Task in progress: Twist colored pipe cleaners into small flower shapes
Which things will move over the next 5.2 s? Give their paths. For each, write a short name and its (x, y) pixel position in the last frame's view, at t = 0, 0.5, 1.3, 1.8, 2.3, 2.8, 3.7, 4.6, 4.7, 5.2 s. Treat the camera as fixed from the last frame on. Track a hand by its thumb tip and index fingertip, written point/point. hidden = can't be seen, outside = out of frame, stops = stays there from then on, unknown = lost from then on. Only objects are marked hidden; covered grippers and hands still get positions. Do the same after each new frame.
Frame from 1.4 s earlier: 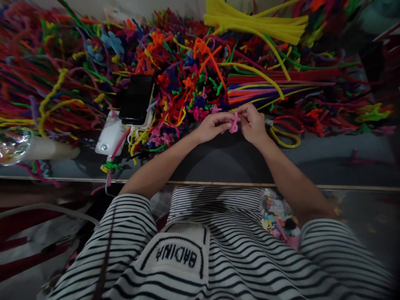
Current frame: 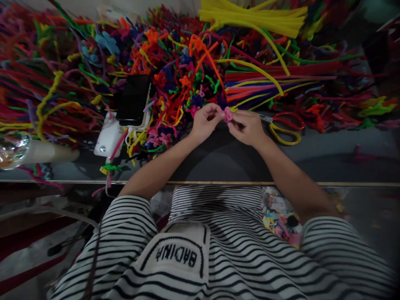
left hand: (227, 113)/(220, 115) (226, 112)/(225, 112) (223, 122)/(222, 124) (225, 113)/(223, 125) (221, 119)/(226, 115) (223, 122)/(224, 122) (228, 117)/(224, 123) (228, 119)/(224, 124) (229, 119)/(225, 124) (231, 111)/(224, 120)
right hand: (225, 123)/(226, 127) (227, 113)/(230, 121) (223, 125)/(229, 129) (227, 120)/(230, 124) (225, 121)/(227, 127) (226, 124)/(229, 127) (230, 122)/(232, 125) (230, 123)/(234, 125) (230, 123)/(235, 125) (224, 117)/(226, 122)

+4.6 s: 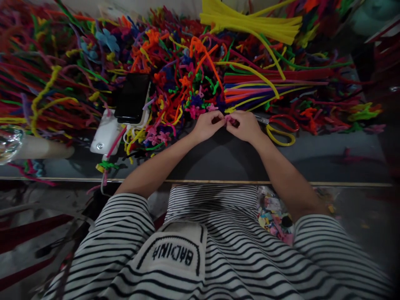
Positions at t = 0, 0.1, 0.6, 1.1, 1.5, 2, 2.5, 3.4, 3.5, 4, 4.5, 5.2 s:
left hand: (226, 120)/(222, 124) (227, 120)/(223, 124) (230, 112)/(222, 120) (227, 110)/(223, 119) (224, 112)/(222, 118) (229, 114)/(222, 120) (229, 113)/(222, 119) (230, 114)/(222, 118) (229, 114)/(222, 118) (230, 116)/(222, 118) (229, 108)/(220, 118) (223, 113)/(223, 116)
right hand: (228, 124)/(232, 126) (228, 123)/(233, 126) (222, 118)/(225, 123) (222, 119)/(223, 123) (221, 119)/(225, 125) (221, 119)/(227, 126) (220, 118)/(225, 125) (221, 118)/(228, 125) (221, 118)/(228, 125) (222, 119)/(225, 125) (223, 118)/(224, 122) (224, 117)/(228, 121)

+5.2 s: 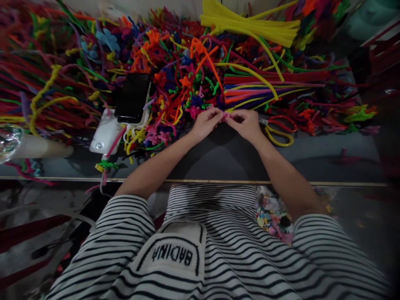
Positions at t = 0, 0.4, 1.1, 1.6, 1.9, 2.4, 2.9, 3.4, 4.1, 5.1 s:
left hand: (222, 113)/(222, 116) (222, 111)/(222, 118) (222, 108)/(221, 118) (226, 106)/(221, 119) (224, 107)/(220, 118) (223, 108)/(221, 118) (227, 110)/(222, 118) (228, 115)/(223, 117) (224, 111)/(221, 117) (225, 110)/(220, 117)

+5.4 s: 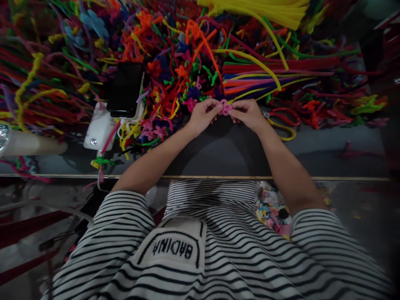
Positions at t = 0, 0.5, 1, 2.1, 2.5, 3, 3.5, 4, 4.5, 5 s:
left hand: (225, 102)/(219, 111) (226, 103)/(220, 111) (227, 106)/(221, 110) (229, 110)/(224, 112) (227, 106)/(223, 112) (225, 103)/(219, 112) (224, 103)/(221, 111) (221, 106)/(223, 106) (222, 109)/(223, 109) (221, 109)/(222, 110)
right hand: (225, 112)/(226, 114) (225, 110)/(227, 113) (227, 110)/(228, 113) (228, 106)/(225, 106) (223, 111)/(223, 113) (219, 110)/(221, 111) (220, 109)/(222, 112) stops

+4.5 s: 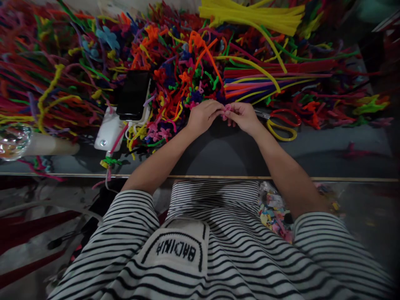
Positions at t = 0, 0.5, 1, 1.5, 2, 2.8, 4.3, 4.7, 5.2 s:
left hand: (224, 111)/(224, 111) (222, 111)/(224, 112) (231, 112)/(226, 107) (227, 102)/(225, 110) (227, 105)/(225, 115) (227, 107)/(226, 116) (231, 106)/(224, 115) stops
right hand: (222, 111)/(224, 115) (221, 111)/(224, 116) (229, 100)/(226, 109) (224, 107)/(224, 106) (225, 111)/(225, 110) (225, 111)/(226, 111) (224, 112)/(224, 110) (224, 114)/(225, 113) (225, 112)/(227, 112)

